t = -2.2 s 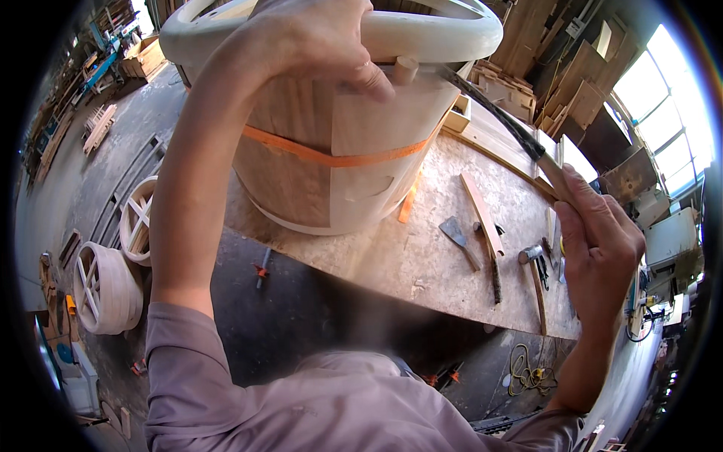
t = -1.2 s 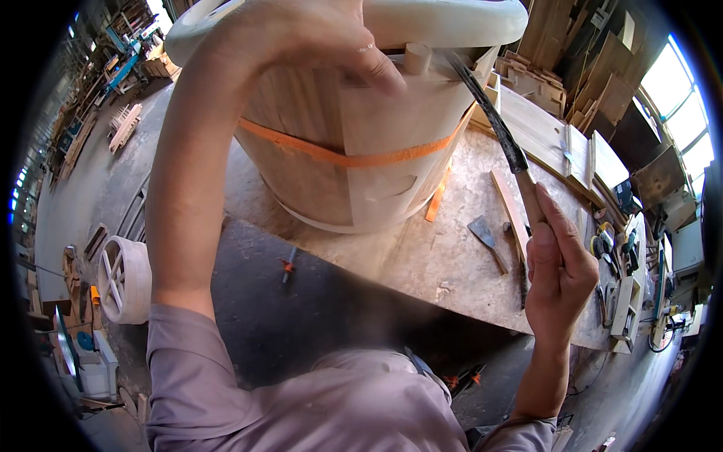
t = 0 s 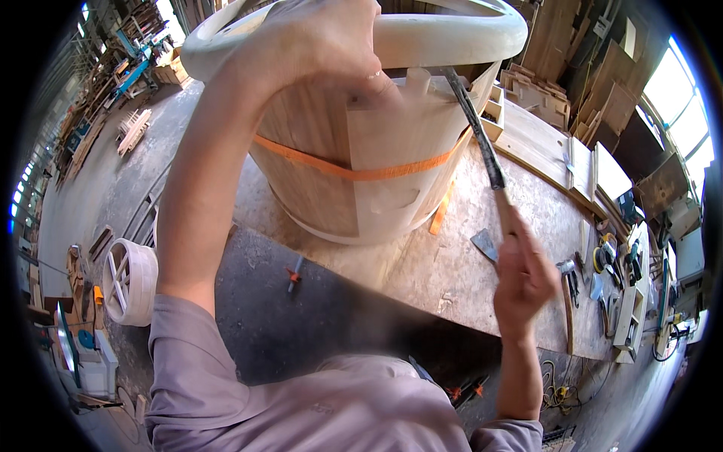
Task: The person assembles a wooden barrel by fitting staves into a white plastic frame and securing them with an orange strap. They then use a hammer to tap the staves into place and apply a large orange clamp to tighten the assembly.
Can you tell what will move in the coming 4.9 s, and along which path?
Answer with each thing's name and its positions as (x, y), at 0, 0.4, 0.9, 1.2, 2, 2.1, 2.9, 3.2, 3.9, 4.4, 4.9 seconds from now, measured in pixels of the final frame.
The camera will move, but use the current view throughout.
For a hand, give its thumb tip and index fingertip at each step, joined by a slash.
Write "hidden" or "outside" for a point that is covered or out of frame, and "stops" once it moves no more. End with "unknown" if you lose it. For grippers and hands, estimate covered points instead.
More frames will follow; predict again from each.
long chisel with wooden handle: (495, 175) (486, 184) (473, 274) (487, 255) (471, 265) stops
long pipe clamp with orange jaws: hidden hidden hidden hidden hidden hidden (310, 237) (310, 237) (310, 237) (310, 238) (277, 259)
left hand: (383, 105)/(364, 43) (380, 103)/(362, 38) (360, 88)/(371, 22) (393, 56)/(363, 21) (422, 30)/(389, 22) (425, 31)/(384, 26) (297, 315)/(299, 311) (303, 423)/(304, 420) (278, 393)/(278, 396) (249, 382)/(250, 387) (260, 382)/(258, 385)
right hand: (504, 241)/(505, 217) (493, 249)/(496, 221) (472, 295)/(477, 296) (480, 271)/(487, 265) (402, 186)/(421, 190) (397, 189)/(416, 191) (398, 303)/(407, 301) (342, 309)/(351, 307) (304, 273)/(309, 272) (308, 260)/(309, 260) (279, 291)/(281, 288)

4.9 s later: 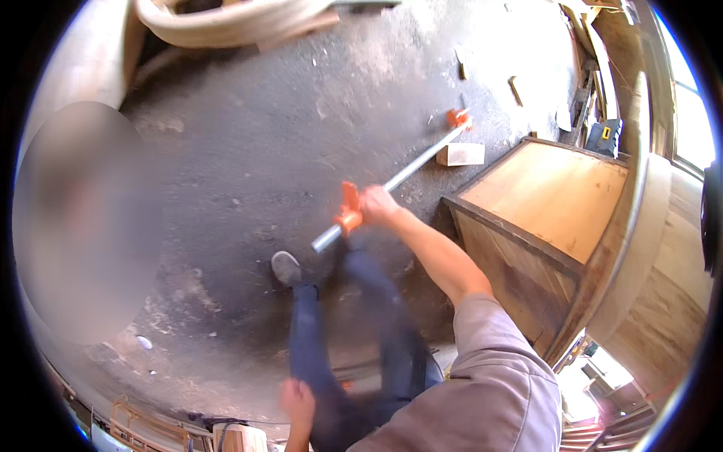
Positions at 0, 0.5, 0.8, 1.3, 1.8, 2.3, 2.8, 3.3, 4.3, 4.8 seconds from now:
long pipe clamp with orange jaws: (404, 174) hidden hidden outside hidden hidden hidden hidden hidden hidden
left hand: (304, 380)/(300, 384) (272, 307)/(263, 296) outside unknown

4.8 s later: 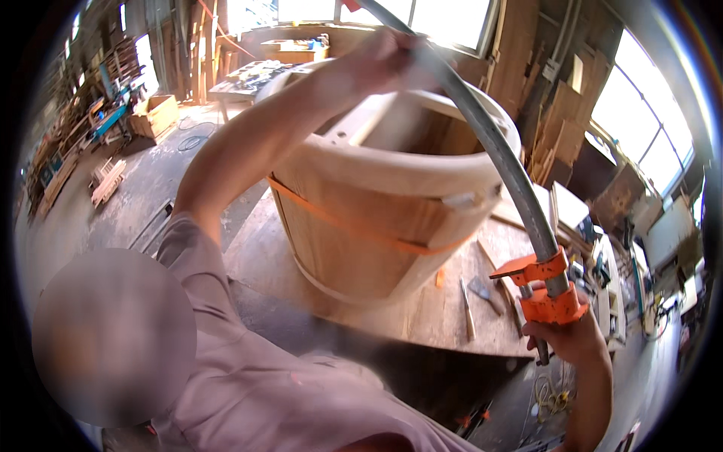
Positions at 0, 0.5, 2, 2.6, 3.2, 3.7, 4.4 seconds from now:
long pipe clamp with orange jaws: (480, 119) (441, 90) (446, 109) (430, 102) (469, 111) (458, 110) (455, 100)
left hand: (422, 34)/(436, 47) (421, 61)/(423, 74) (403, 52)/(409, 64) (373, 27)/(380, 36) (375, 20)/(385, 26) (372, 16)/(386, 25) (376, 25)/(390, 33)
right hand: (522, 331)/(528, 297) (547, 257)/(538, 230) (499, 319)/(496, 295) (499, 324)/(484, 300) (526, 328)/(510, 302) (522, 316)/(504, 284) (531, 309)/(524, 284)

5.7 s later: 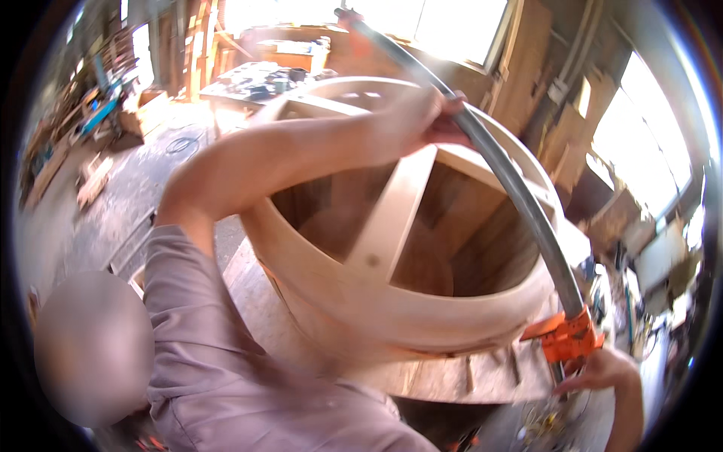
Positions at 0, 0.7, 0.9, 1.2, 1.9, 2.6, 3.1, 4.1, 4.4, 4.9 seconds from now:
long pipe clamp with orange jaws: (495, 156) (479, 140) (475, 115) (499, 126) (506, 149) (535, 201) (452, 430) outside outside outside
left hand: (458, 93)/(464, 109) (458, 101)/(461, 113) (446, 80)/(451, 96) (447, 78)/(454, 88) (422, 85)/(415, 103) (501, 105)/(494, 108) (538, 384)/(548, 338) (514, 406)/(526, 383) (513, 415)/(525, 393) (512, 385)/(523, 355)
right hand: (555, 395)/(562, 367) (559, 376)/(567, 353) (578, 351)/(579, 336) (581, 353)/(585, 325) (585, 319)/(588, 298) (547, 348)/(551, 328) outside/(472, 443) outside outside outside

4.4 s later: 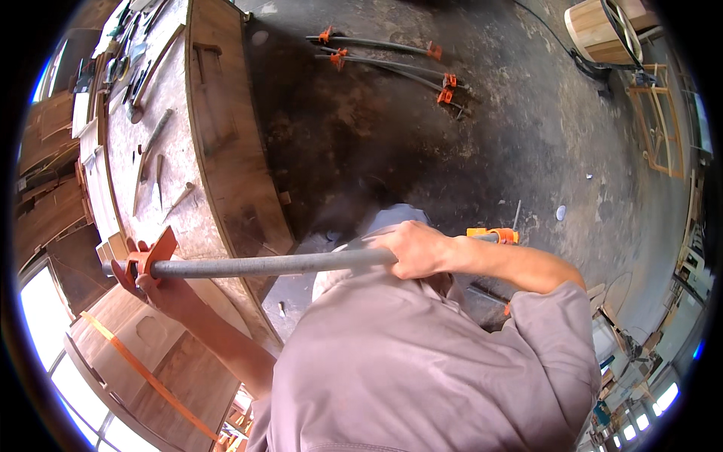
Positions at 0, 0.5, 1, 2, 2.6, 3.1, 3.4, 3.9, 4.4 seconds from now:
long pipe clamp with orange jaws: (316, 262) (293, 286) (165, 360) (89, 379) (92, 323) (103, 320) (112, 344) (103, 343) (102, 363)
left hand: (138, 285)/(123, 261) (130, 353)/(115, 335) unknown
right hand: (392, 261)/(388, 258) (397, 256)/(385, 250) (252, 262)/(221, 244) (107, 417)/(98, 416) (120, 419)/(114, 411) (118, 404)/(111, 399) (118, 399)/(114, 396) (108, 400)/(106, 393) (106, 398)/(100, 394)

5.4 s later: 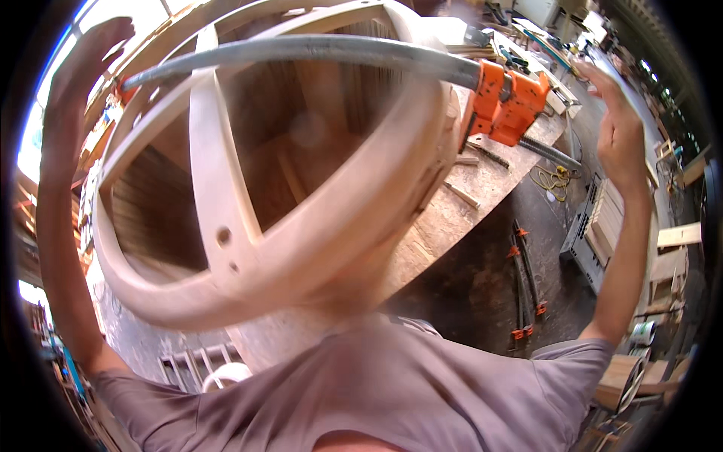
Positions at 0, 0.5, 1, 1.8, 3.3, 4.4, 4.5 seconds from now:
long pipe clamp with orange jaws: (311, 47) (408, 44) (383, 33) (369, 36) (372, 38) (374, 39) (372, 32)
left hand: (95, 48)/(124, 22) (451, 161)/(395, 101) (436, 145)/(388, 116) (428, 139)/(395, 117) stops
right hand: (610, 106)/(583, 64) (554, 160)/(556, 132) (565, 181)/(566, 157) (560, 164)/(551, 154) (572, 120)/(562, 140) (575, 137)/(563, 135) (573, 121)/(558, 125)

